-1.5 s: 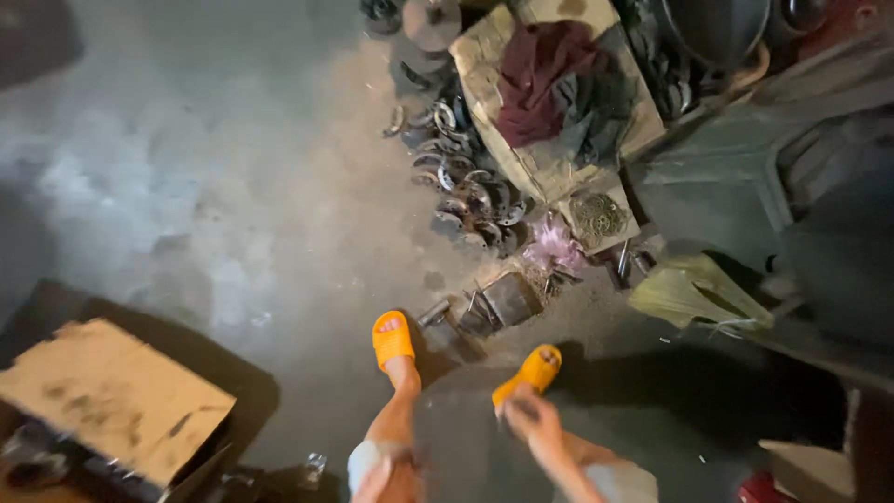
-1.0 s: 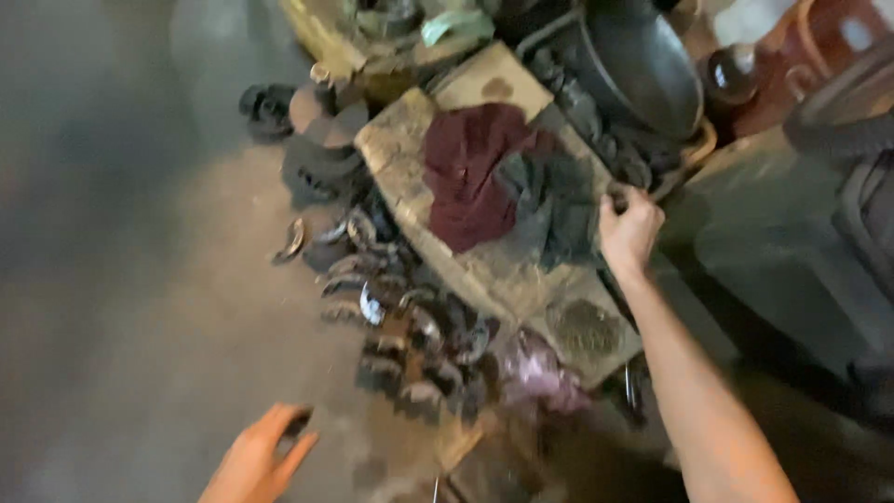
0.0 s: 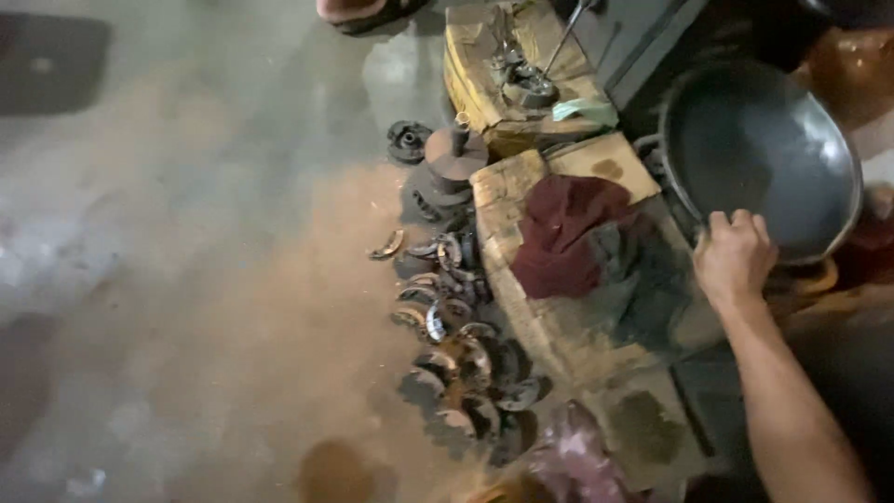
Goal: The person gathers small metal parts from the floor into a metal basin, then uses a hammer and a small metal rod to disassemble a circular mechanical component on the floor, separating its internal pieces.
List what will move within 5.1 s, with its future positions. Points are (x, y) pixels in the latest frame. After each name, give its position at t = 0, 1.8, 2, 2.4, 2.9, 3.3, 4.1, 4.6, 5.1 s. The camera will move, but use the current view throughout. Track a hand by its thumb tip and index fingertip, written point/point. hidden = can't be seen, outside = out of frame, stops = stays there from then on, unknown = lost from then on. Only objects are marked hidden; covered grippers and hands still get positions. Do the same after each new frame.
round metal basin: (760, 162) (199, 211) (185, 217) stops
dark curved clutch shoe: hidden hidden outside (281, 502) (305, 438) (328, 377) (328, 324) (267, 338) (206, 294)
shiny curved clutch shoe: (434, 323) (434, 323) (434, 323) (434, 323) (434, 323) (434, 323) (405, 304) (401, 292) (216, 292)
right hand: (708, 233)/(715, 229) (229, 288)/(221, 284) (226, 302)/(193, 272) (308, 268)/(305, 236) (388, 246)/(385, 226) (442, 259)/(441, 247) (407, 310)/(427, 298) (404, 312)/(419, 301) (228, 322)/(229, 283)

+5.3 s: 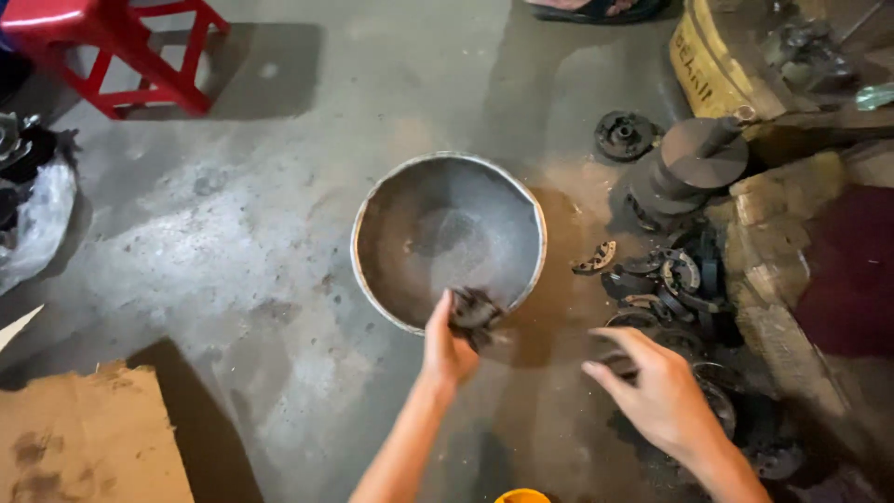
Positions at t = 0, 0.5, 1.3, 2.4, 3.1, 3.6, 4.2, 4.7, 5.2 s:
dark curved clutch shoe: (472, 319) (447, 241) (511, 231) (511, 231) hidden hidden hidden hidden hidden
shiny curved clutch shoe: (475, 307) (450, 238) (494, 205) (494, 205) hidden hidden hidden hidden hidden
tan curved clutch shoe: (598, 258) (598, 258) (598, 258) (598, 258) (598, 258) (611, 244) (598, 316) (554, 315) (407, 229)
left hand: (447, 292)/(479, 289) (437, 259)/(432, 246) (599, 292)/(605, 275) (536, 267)/(525, 272) (597, 267)/(603, 239) (603, 277)/(608, 236) (584, 312)/(588, 309) (538, 289)/(555, 295) (416, 243)/(403, 222)
right hand: (592, 374)/(596, 334) (619, 391)/(626, 367) (645, 280)/(650, 264) (694, 308)/(703, 288) (709, 279)/(730, 269) (700, 261)/(707, 237) (655, 280)/(677, 273) (645, 296)/(654, 281) (737, 333)/(750, 333)

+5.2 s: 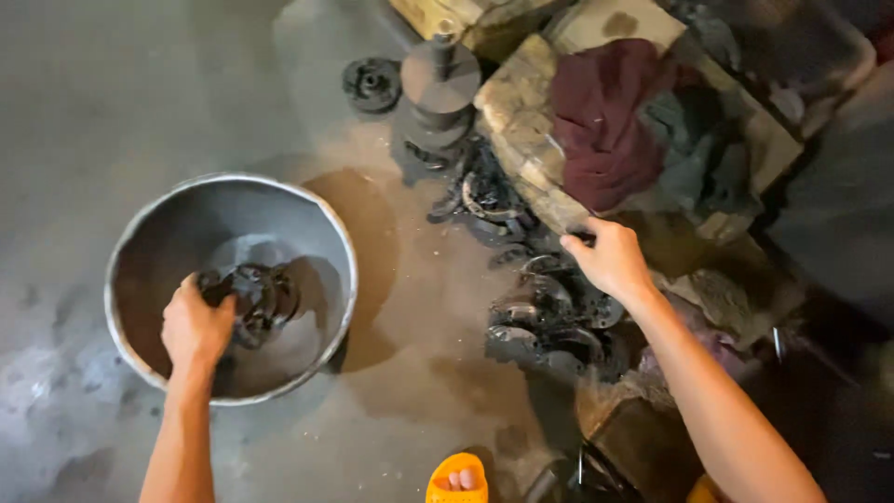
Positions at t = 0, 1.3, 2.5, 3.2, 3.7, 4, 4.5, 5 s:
handful of dark clutch shoes: hidden (473, 259) (253, 281) (253, 281) (253, 281) (253, 281) hidden hidden
handful of dark clutch shoes: hidden (444, 127) (444, 127) (456, 188) (452, 269) (441, 282) (373, 296) (304, 274)
left hand: (232, 301)/(203, 285) (450, 235)/(465, 221) (449, 207)/(452, 174) (452, 192)/(446, 188) (431, 251)/(448, 249) (409, 259)/(446, 253) (399, 282)/(387, 268) (304, 248)/(254, 226)
right hand: (563, 241)/(574, 233) (508, 242)/(523, 222) (485, 187)/(491, 155) (509, 211)/(511, 197) (474, 216)/(502, 219) (494, 236)/(503, 243) (555, 260)/(556, 258) (600, 240)/(608, 236)

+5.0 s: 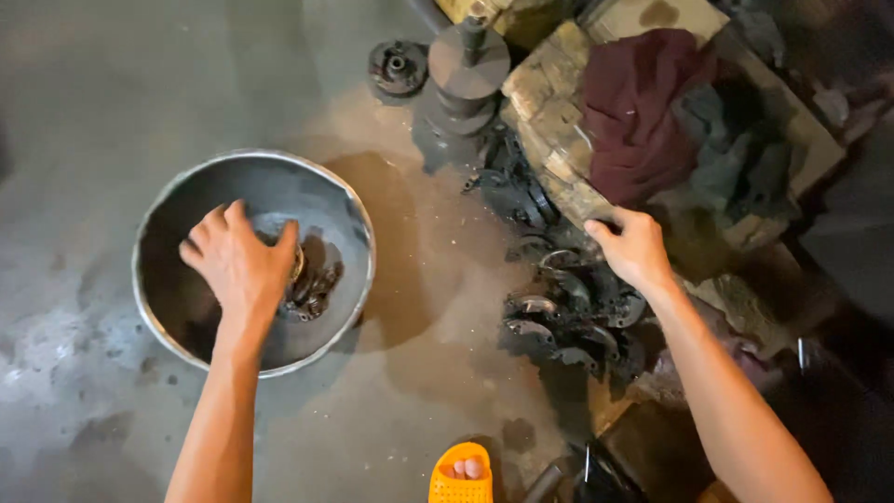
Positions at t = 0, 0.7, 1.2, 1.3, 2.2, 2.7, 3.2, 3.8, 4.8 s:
grey curved clutch shoe: (531, 246) (501, 238) (434, 270) (377, 277) (234, 238) hidden hidden hidden hidden
grey curved clutch shoe: (538, 207) (524, 195) (512, 213) (478, 220) (263, 322) stops
worn curved clutch shoe: hidden hidden hidden hidden hidden (497, 225) (521, 246) (553, 238) (251, 291)
left hand: (291, 230)/(241, 207) (503, 250)/(501, 242) (435, 287)/(424, 286) (377, 295)/(367, 290) (486, 253)/(497, 236) (486, 250)/(488, 231) (519, 263)/(515, 242) (549, 254)/(547, 244) (359, 265)/(350, 240)
right hand: (584, 225)/(592, 222) (516, 216)/(515, 212) (512, 218)/(514, 202) (477, 230)/(475, 213) (541, 246)/(539, 238) (543, 224)/(542, 190) (542, 221)/(539, 206) (576, 198)/(588, 171) (458, 247)/(456, 224)

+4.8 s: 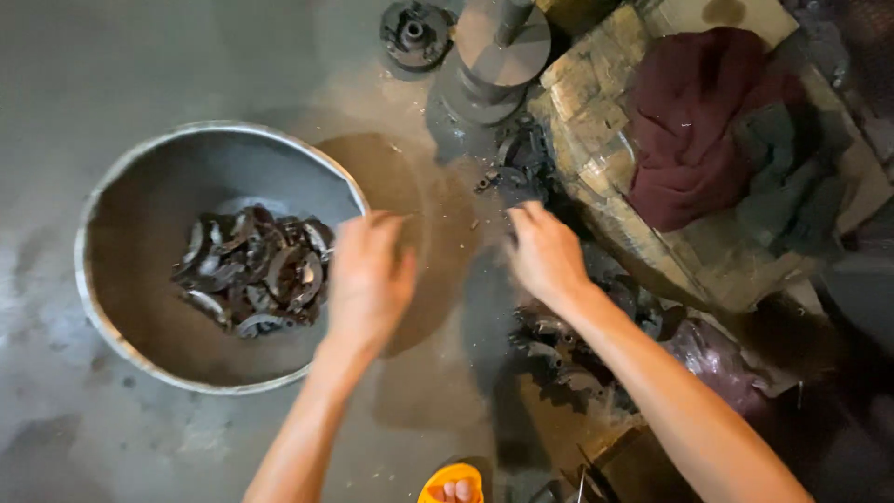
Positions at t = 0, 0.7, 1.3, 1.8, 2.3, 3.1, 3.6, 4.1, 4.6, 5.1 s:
black and silver clutch shoe: hidden (501, 230) (438, 346) (252, 233) (285, 270) hidden hidden hidden hidden hidden
silver curved clutch shoe: hidden (524, 156) (531, 161) (346, 201) (313, 252) (313, 252) hidden hidden hidden hidden
stack of dark clutch shoes: hidden hidden hidden hidden (531, 121) (548, 103) (327, 229) (356, 241) hidden hidden
grey curved clutch shoe: hidden hidden hidden hidden hidden (613, 190) (409, 216) (389, 185) stops
left hand: (407, 252)/(403, 224) (485, 234)/(484, 231) (433, 358)/(421, 339) (261, 257)/(213, 238) (520, 168)/(508, 144) (543, 112)/(533, 99) (346, 252)/(304, 208) (484, 358)/(493, 313) (625, 401)/(631, 374) (584, 373)/(588, 337)
right hand: (508, 242)/(509, 216) (523, 183)/(527, 173) (527, 186)/(528, 183) (365, 196)/(367, 133) (543, 176)/(568, 174) (629, 199)/(645, 198) (449, 223)/(442, 223) (654, 265)/(650, 251) (680, 282)/(668, 262) (677, 318)/(660, 301)

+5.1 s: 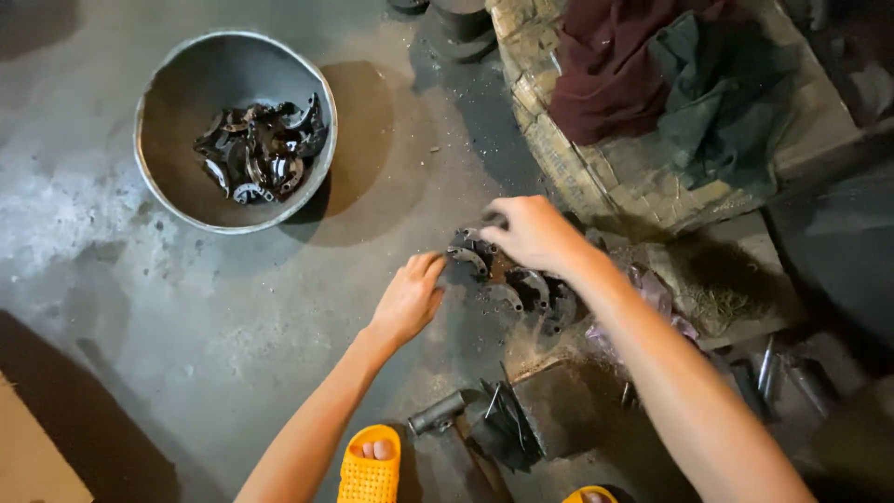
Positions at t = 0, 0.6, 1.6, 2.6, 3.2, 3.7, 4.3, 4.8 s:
grey curved clutch shoe: hidden hidden hidden (481, 297) (384, 254) (232, 161) hidden hidden
worn curved clutch shoe: hidden (487, 221) (487, 221) (487, 221) (487, 221) (487, 221) (493, 213) (325, 143)
left hand: (437, 295)/(444, 263) (409, 286)/(406, 280) (453, 218)/(458, 216) (464, 302)/(465, 298) (332, 225)/(333, 204) (281, 187)/(241, 155) (487, 217)/(490, 219) (344, 152)/(316, 139)
right hand: (484, 230)/(484, 223) (519, 276)/(524, 252) (501, 290)/(509, 278) (533, 276)/(533, 259) (525, 262)/(527, 243) (540, 257)/(540, 242) (541, 261)/(541, 246) (530, 252)/(530, 239)

